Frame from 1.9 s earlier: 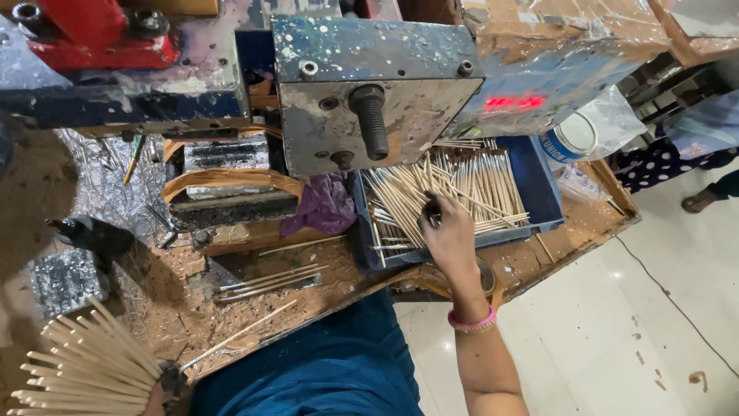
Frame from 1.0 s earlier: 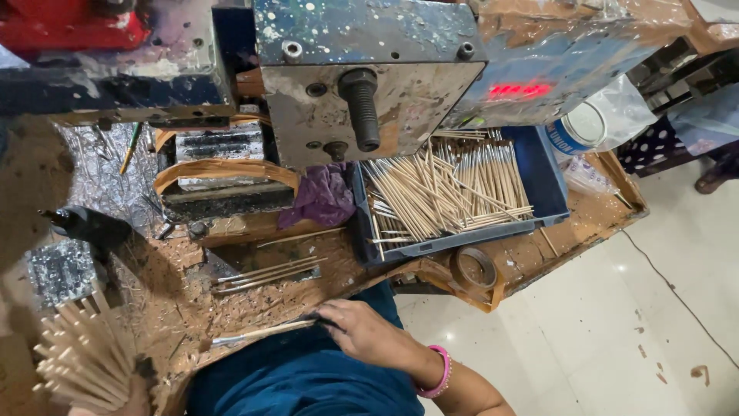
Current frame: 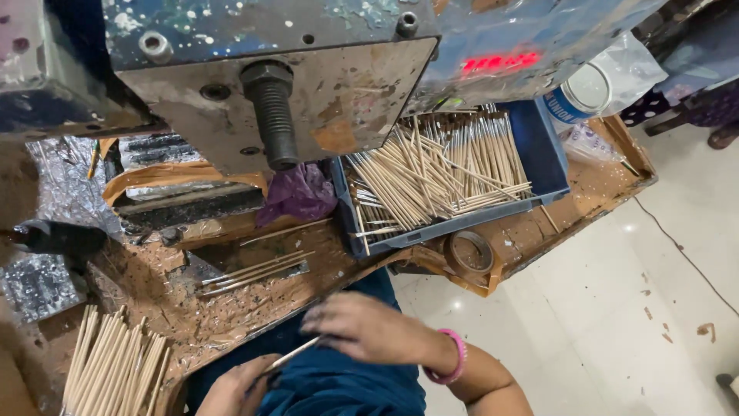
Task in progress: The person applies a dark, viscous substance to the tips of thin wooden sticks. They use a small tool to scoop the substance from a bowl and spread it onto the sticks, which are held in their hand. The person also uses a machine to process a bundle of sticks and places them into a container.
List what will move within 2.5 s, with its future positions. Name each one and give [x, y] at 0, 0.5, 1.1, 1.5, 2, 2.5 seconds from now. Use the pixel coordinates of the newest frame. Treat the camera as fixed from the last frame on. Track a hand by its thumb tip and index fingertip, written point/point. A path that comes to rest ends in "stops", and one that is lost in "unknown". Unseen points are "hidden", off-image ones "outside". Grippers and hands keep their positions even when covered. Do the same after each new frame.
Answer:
thin wooden-handled brush: [286, 358] [284, 359] [297, 346] [284, 353] [257, 335] [228, 316]
thin wooden-handled brush: [291, 354] [289, 355] [299, 343] [284, 351] [256, 337] [224, 322]
thin wooden-handled brush: hidden hidden [333, 262] [297, 279] [245, 346] [208, 331]
left hand: [264, 382]/[277, 353] [257, 387]/[274, 364] [269, 376]/[283, 352] [256, 384]/[269, 361] [241, 354]/[259, 335] [220, 339]/[236, 298]
right hand: [331, 333]/[312, 317] [414, 188]/[411, 170] [394, 266]/[393, 241] [358, 285]/[350, 251] [307, 327]/[281, 301] [273, 336]/[260, 317]

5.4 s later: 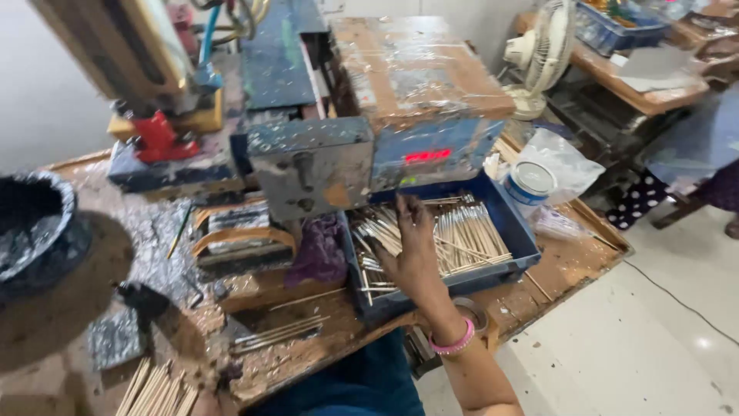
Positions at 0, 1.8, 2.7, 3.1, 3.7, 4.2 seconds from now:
black ink-crusted bowl: [21, 237] [43, 223] [50, 272] [79, 269] stops
ink-coated screwdriver-like tool: outside outside [30, 287] [5, 235] [72, 243] outside
left hand: [235, 401]/[230, 382] [19, 265]/[37, 265] [74, 318]/[84, 317] [65, 316]/[71, 315] [65, 326]/[73, 318] [16, 361]/[97, 329]
right hand: [380, 240]/[403, 193] [146, 369]/[130, 307] [98, 294]/[77, 277] [125, 221]/[123, 212] [195, 234]/[187, 204] [64, 377]/[14, 364]

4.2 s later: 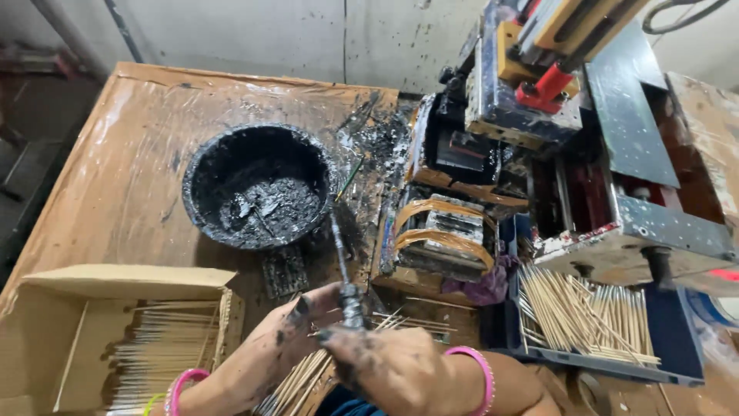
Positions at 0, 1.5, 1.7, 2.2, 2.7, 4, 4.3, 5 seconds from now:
ink-coated screwdriver-like tool: [348, 289] [378, 201] [379, 198] [402, 193] [398, 191] [416, 213] [406, 214] [416, 216]
left hand: [302, 307]/[340, 290] [295, 185]/[339, 153] [303, 181]/[345, 152] [336, 170]/[372, 156] [327, 167]/[365, 154] [351, 202]/[387, 188] [337, 200]/[378, 190] [351, 198]/[389, 188]
right hand: [352, 354]/[338, 335] [400, 173]/[376, 140] [397, 166]/[379, 139] [418, 167]/[404, 133] [416, 160]/[400, 133] [451, 188]/[433, 158] [429, 180]/[416, 159] [449, 189]/[425, 162]

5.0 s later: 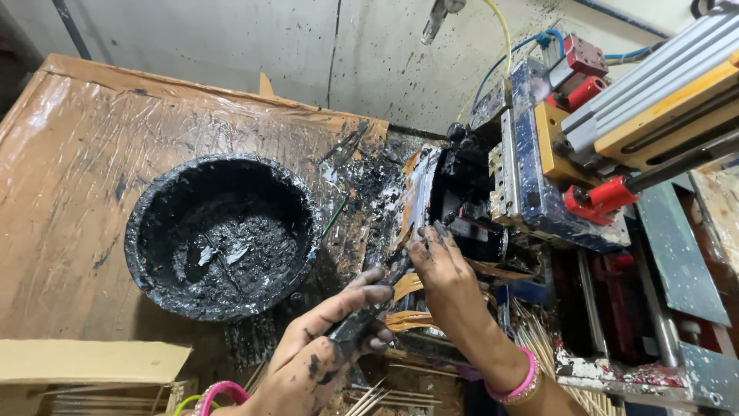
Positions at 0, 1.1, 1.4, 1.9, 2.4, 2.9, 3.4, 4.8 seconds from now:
black ink-crusted bowl: [223, 237] [223, 237] [223, 237] [223, 237] [223, 237] [223, 237] [223, 237] [234, 171]
ink-coated screwdriver-like tool: [393, 275] [385, 278] [394, 271] [390, 272] [392, 278] [397, 269] [376, 292] [216, 238]
left hand: [333, 328]/[376, 289] [324, 348]/[372, 300] [341, 329]/[385, 290] [337, 333]/[379, 287] [352, 351]/[388, 294] [345, 325]/[384, 279] [329, 380]/[367, 298] [157, 250]/[186, 227]
right hand: [438, 267]/[412, 237] [420, 265]/[399, 239] [428, 264]/[410, 234] [419, 252]/[408, 234] [414, 255]/[399, 233] [427, 249]/[412, 229] [409, 262]/[387, 239] [286, 330]/[275, 297]

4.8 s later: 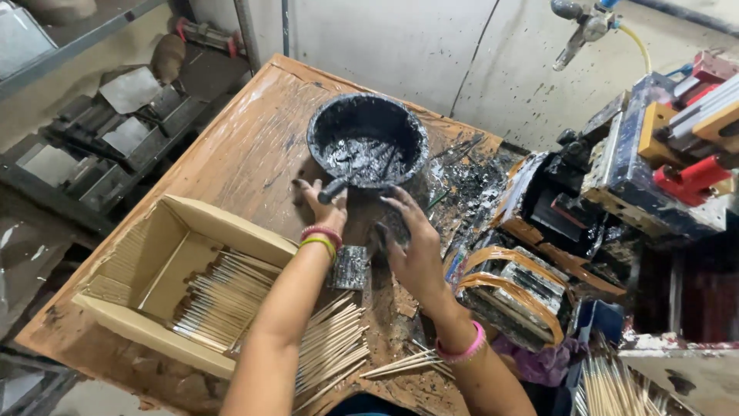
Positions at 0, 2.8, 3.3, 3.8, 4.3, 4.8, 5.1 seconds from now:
black ink-crusted bowl: [367, 141] hidden hidden [407, 168] stops
right hand: [388, 233]/[390, 201] outside outside [669, 415]/outside outside/[594, 414] outside outside

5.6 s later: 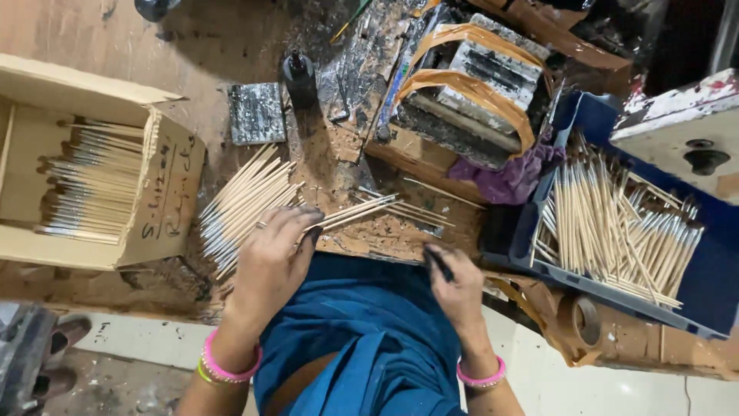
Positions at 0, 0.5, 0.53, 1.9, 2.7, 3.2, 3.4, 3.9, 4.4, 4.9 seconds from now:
thin wooden-handled brush: [352, 216] [364, 209] [364, 209] [375, 295] [346, 259] [352, 253] [349, 250] [350, 248] [354, 246] [356, 245]
thin wooden-handled brush: [351, 211] [364, 203] [363, 203] [375, 291] [351, 262] [358, 257] [354, 253] [355, 249] [360, 248] [363, 247]
thin wooden-handled brush: [349, 209] [361, 201] [361, 201] [375, 289] [377, 259] [381, 256] [375, 251] [377, 250] [381, 248] [384, 248]
left hand: [310, 236]/[313, 215] [339, 224]/[336, 215] [339, 223]/[335, 214] [352, 303]/[360, 284] [351, 294]/[355, 283] [354, 284]/[361, 279] stops
right hand: [428, 262]/[427, 247] [439, 236]/[448, 224] [439, 236]/[450, 224] [379, 302]/[374, 283] [442, 238]/[452, 214] [465, 238]/[483, 214] [472, 244]/[483, 221] [391, 268]/[390, 257] [381, 275]/[379, 259] [384, 275]/[381, 258]

